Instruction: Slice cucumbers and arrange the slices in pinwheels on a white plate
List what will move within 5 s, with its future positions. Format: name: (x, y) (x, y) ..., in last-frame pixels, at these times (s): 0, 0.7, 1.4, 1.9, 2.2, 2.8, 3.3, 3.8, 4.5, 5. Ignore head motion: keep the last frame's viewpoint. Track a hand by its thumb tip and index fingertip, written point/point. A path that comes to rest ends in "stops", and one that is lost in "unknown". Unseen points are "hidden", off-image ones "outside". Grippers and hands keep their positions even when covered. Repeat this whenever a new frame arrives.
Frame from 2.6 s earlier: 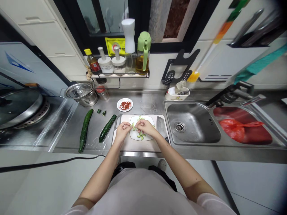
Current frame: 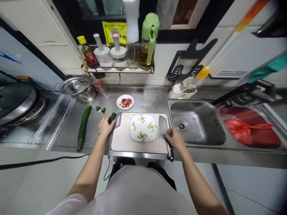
shorter cut cucumber: (110, 121) (111, 132) (108, 141) (108, 142) (108, 141) (107, 141) (107, 142) (107, 141) (106, 141) (103, 132)
black-handled cleaver: (165, 134) (167, 133) (130, 133) (127, 133) (126, 133) (127, 135) (127, 136) (126, 134) stops
left hand: (113, 120)/(110, 115) (114, 132)/(116, 125) (119, 136)/(122, 130) (121, 136)/(124, 131) (120, 136)/(124, 131) (121, 135)/(123, 131) (120, 134)/(123, 130) (121, 134)/(124, 131) (120, 134)/(123, 130) (110, 127)/(111, 120)
right hand: (165, 133)/(168, 131) (167, 138)/(168, 136) (135, 140)/(133, 137) (131, 141)/(129, 138) (130, 141)/(129, 137) (132, 146)/(130, 142) stops

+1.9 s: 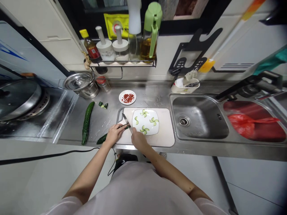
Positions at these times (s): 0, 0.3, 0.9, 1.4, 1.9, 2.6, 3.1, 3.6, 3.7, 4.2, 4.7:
shorter cut cucumber: (112, 134) (112, 134) (111, 134) (111, 134) (111, 134) (111, 134) (108, 125) (107, 115) (107, 115) (109, 119) (109, 119)
black-handled cleaver: (130, 127) (129, 127) (130, 129) (130, 130) (129, 128) (129, 127) (128, 127) (127, 128) (127, 127) (127, 133) (130, 135)
left hand: (124, 130)/(127, 125) (124, 130)/(127, 125) (124, 129)/(126, 125) (124, 128)/(126, 125) (124, 128)/(127, 125) (124, 129)/(126, 125) (114, 121)/(114, 115) (111, 110)/(110, 106) (110, 110)/(109, 105) (124, 127)/(124, 126) (126, 130)/(126, 128)

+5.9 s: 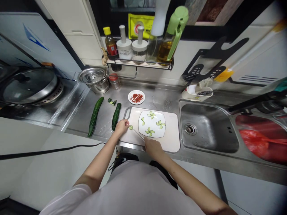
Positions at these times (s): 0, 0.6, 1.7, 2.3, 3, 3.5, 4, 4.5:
black-handled cleaver: (139, 135) (140, 135) (178, 132) (175, 129) stops
thin cucumber slice: (131, 127) (131, 127) (131, 128) (131, 128) (139, 125) (142, 123) stops
left hand: (128, 125)/(129, 125) (128, 125)/(129, 125) (131, 129)/(130, 127) (131, 129)/(130, 127) (141, 127)/(138, 123) (143, 127)/(142, 121) (146, 126)/(144, 120) (146, 126)/(146, 121)
right hand: (148, 144)/(146, 142) (148, 144)/(145, 141) (178, 134)/(180, 130) (174, 132)/(179, 130) (141, 126)/(140, 125) (143, 124)/(144, 126) (145, 126)/(147, 128) (145, 126)/(146, 128)

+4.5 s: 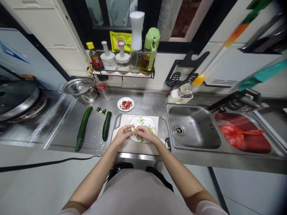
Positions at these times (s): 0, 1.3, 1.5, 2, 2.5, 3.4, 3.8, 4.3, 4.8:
left hand: (135, 132)/(134, 127) (130, 127)/(132, 126) (130, 127)/(132, 126) (133, 126)/(132, 126) (133, 126)/(132, 126) (133, 126)/(133, 127) (130, 124)/(130, 123) (133, 126)/(132, 126) (133, 126)/(132, 126)
right hand: (134, 132)/(136, 134) (136, 126)/(136, 126) (136, 126)/(136, 126) (136, 125)/(136, 125) (136, 126)/(137, 125) (147, 122)/(147, 122) (137, 131)/(136, 132) (136, 132)/(136, 132) (137, 129)/(137, 130)

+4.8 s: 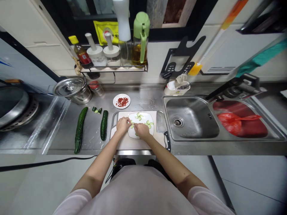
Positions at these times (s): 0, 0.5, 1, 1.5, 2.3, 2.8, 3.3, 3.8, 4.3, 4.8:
small red chili piece: hidden hidden hidden hidden hidden (123, 99) (124, 98) (142, 114) (140, 117) (139, 117)
left hand: (131, 123)/(130, 123) (130, 123)/(131, 124) (118, 124)/(117, 121) (122, 133)/(120, 130) (116, 133)/(116, 131) (115, 133)/(114, 131) (116, 126)/(115, 124) (132, 116)/(133, 115) (137, 116)/(137, 116) (138, 115)/(138, 115)
right hand: (135, 126)/(135, 127) (148, 122)/(147, 120) (168, 127)/(166, 123) (145, 111)/(145, 111) (125, 100)/(125, 100) (124, 100)/(123, 100) (124, 98)/(125, 99) (143, 114)/(143, 115) (141, 115)/(141, 117) (141, 115)/(141, 117)

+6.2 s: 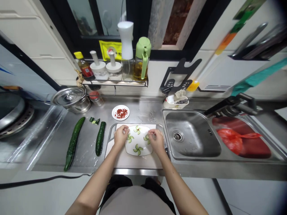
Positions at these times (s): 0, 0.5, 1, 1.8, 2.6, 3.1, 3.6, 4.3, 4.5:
small red chili piece: hidden hidden (117, 114) (117, 114) (142, 134) (149, 138) stops
left hand: (128, 129)/(128, 128) (116, 116)/(117, 115) (115, 115)/(117, 115) (117, 115)/(117, 115) (143, 134)/(141, 133) (143, 137)/(143, 135) (145, 138)/(146, 137) stops
right hand: (149, 133)/(148, 133) (152, 142)/(150, 143) (151, 141)/(151, 142) (152, 142)/(151, 143) (144, 135)/(142, 135) (151, 137)/(150, 139) stops

